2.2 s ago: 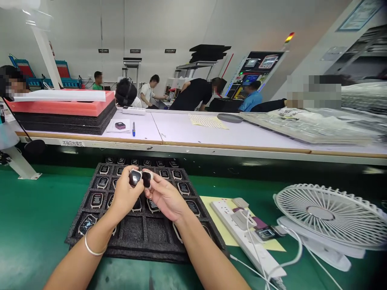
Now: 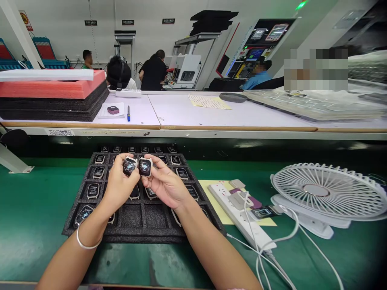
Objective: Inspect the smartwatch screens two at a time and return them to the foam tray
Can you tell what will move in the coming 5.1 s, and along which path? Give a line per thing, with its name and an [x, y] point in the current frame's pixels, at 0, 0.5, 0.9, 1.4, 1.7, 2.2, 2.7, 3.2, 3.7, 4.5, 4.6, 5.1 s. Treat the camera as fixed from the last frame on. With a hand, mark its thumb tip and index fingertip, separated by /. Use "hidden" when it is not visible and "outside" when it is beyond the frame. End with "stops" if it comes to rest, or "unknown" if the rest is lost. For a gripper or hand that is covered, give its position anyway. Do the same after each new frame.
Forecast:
silver smartwatch body: [129, 166] [129, 165] [128, 165] [129, 165] [128, 165] [129, 165] [130, 166] [133, 164] [137, 164] stops
silver smartwatch body: [145, 167] [145, 167] [144, 168] [145, 167] [146, 167] [146, 167] [146, 167] [152, 164] stops
left hand: [136, 169]/[133, 157] [136, 169]/[133, 157] [136, 168]/[132, 157] [136, 167]/[132, 157] [136, 167]/[133, 158] [137, 169]/[133, 157] [137, 169]/[133, 158] [133, 155]/[133, 153] [138, 163]/[136, 153] [139, 166]/[137, 156] [140, 165]/[137, 156] [140, 171]/[137, 155]
right hand: [151, 167]/[146, 157] [152, 167]/[147, 157] [151, 168]/[146, 158] [151, 168]/[146, 158] [152, 168]/[147, 158] [153, 167]/[147, 157] [152, 168]/[147, 158] [157, 158]/[151, 155] [153, 165]/[150, 155] [150, 169]/[150, 157] [150, 170]/[150, 157] [148, 173]/[150, 156]

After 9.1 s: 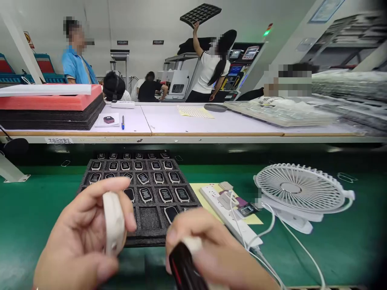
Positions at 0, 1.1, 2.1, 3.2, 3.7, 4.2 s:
silver smartwatch body: hidden [125, 162] [130, 160] [131, 161] stops

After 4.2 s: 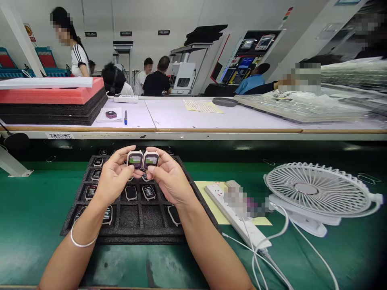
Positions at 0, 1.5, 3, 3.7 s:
silver smartwatch body: [135, 160] [127, 144] [124, 111] [125, 147]
silver smartwatch body: [151, 161] [148, 144] [159, 109] [148, 148]
left hand: [136, 165]/[135, 147] [129, 150]/[127, 125] [142, 127]/[126, 80] [137, 153]/[128, 128]
right hand: [147, 167]/[148, 150] [155, 133]/[146, 131] [159, 130]/[151, 82] [151, 154]/[145, 130]

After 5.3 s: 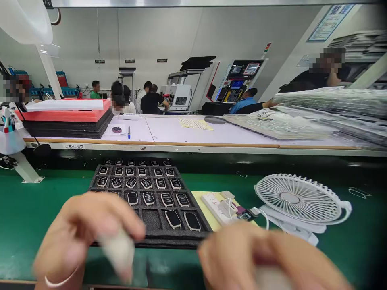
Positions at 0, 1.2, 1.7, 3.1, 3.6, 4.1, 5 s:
silver smartwatch body: [119, 251] [131, 215] hidden [132, 215] stops
silver smartwatch body: [270, 279] [151, 210] [153, 217] stops
silver smartwatch body: [174, 218] [174, 218] [174, 218] [131, 170] stops
silver smartwatch body: [192, 221] [192, 221] [192, 220] [141, 172] stops
left hand: [96, 231]/[124, 213] [131, 223]/[133, 210] [161, 217]/[158, 213] [136, 171]/[134, 161] [135, 172]/[131, 162] stops
right hand: [239, 219]/[203, 229] [151, 218]/[144, 201] [186, 206]/[186, 210] [145, 172]/[140, 164] [148, 168]/[141, 162] [147, 169]/[142, 161] [146, 172]/[141, 162]

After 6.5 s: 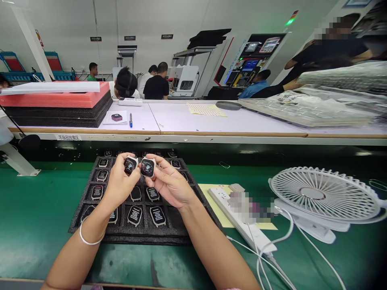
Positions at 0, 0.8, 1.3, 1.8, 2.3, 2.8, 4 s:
left hand: [137, 168]/[134, 157] [138, 168]/[135, 157] [138, 168]/[135, 158] [134, 155]/[135, 152] [135, 162]/[136, 152] [141, 168]/[137, 151] [138, 169]/[135, 155]
right hand: [153, 168]/[148, 157] [154, 169]/[149, 157] [153, 170]/[147, 159] [157, 158]/[152, 156] [155, 163]/[151, 155] [151, 168]/[149, 156] [150, 169]/[145, 158]

